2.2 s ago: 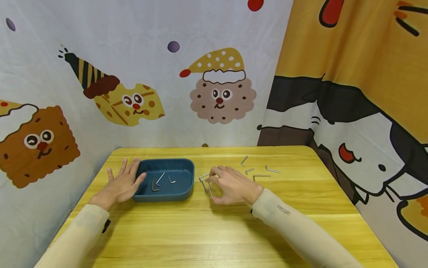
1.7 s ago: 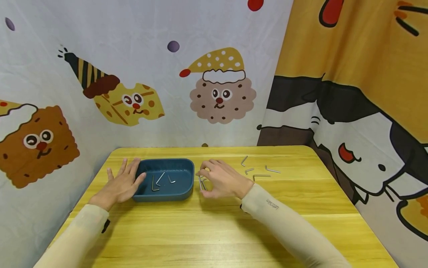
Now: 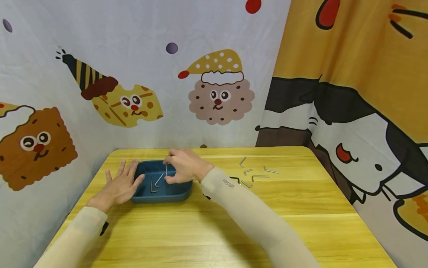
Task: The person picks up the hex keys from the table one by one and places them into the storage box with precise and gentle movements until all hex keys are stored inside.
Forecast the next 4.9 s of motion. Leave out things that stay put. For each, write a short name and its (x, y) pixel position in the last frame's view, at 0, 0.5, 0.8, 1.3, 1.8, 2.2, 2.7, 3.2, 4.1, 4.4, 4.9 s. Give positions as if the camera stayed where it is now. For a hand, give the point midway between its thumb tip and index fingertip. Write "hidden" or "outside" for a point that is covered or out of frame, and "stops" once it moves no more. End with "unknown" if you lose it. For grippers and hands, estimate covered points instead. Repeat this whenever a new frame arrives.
silver hex key: (167, 170) (162, 171) (163, 175) (166, 183) stops
right hand: (165, 172) (161, 174) (160, 177) (158, 174) (167, 177) (180, 179) (198, 181) (204, 189) stops

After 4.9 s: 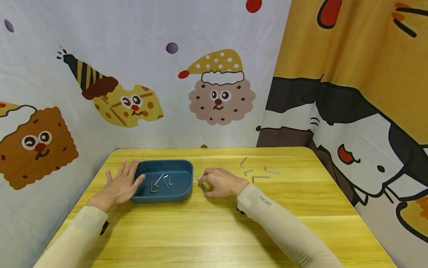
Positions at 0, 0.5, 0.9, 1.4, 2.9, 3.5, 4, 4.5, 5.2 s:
silver hex key: (203, 188) (203, 187) (203, 187) (204, 188) (199, 183) (189, 176) (183, 175) (182, 178) (180, 185)
right hand: (202, 192) (202, 192) (203, 194) (203, 195) (199, 183) (187, 179) (181, 179) (180, 182) (176, 183)

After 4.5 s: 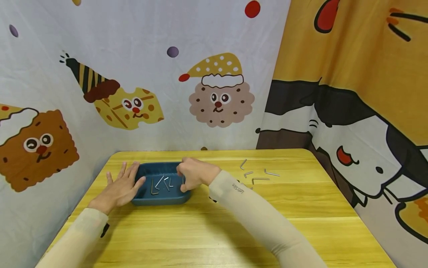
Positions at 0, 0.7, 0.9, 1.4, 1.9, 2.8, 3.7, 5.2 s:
right hand: (181, 184) (176, 184) (176, 183) (180, 182) (200, 183) (231, 187) (244, 195) (236, 194)

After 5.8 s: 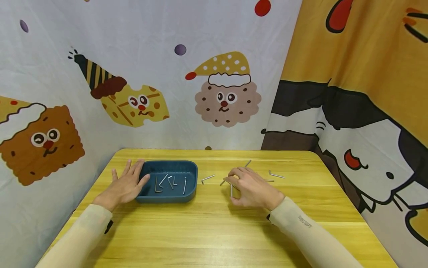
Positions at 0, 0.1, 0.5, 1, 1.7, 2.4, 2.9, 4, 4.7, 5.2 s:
silver hex key: (231, 191) (228, 189) (216, 184) (202, 179) (185, 173) (176, 170) (173, 174) (181, 181) stops
right hand: (228, 189) (225, 188) (213, 183) (199, 179) (180, 175) (171, 174) (170, 178) (176, 175) (201, 171) (210, 178)

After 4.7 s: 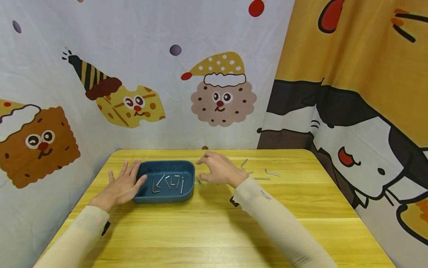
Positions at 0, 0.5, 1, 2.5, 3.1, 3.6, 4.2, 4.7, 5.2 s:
silver hex key: (201, 180) (201, 180) (205, 178) (211, 181) (212, 183) (211, 182) (205, 175) (192, 170) (174, 171)
right hand: (198, 171) (207, 177) (202, 182) (209, 186) (210, 188) (210, 187) (205, 178) (191, 172) (174, 174)

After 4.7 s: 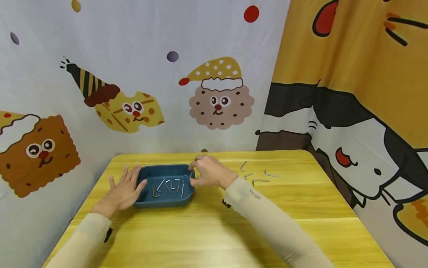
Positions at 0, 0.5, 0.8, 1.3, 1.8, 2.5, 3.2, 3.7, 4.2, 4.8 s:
silver hex key: (191, 174) (175, 176) (166, 178) (161, 182) (160, 182) (164, 187) stops
right hand: (191, 176) (174, 179) (166, 181) (159, 184) (158, 186) (179, 181) (218, 174) (237, 168) (241, 169) (241, 172)

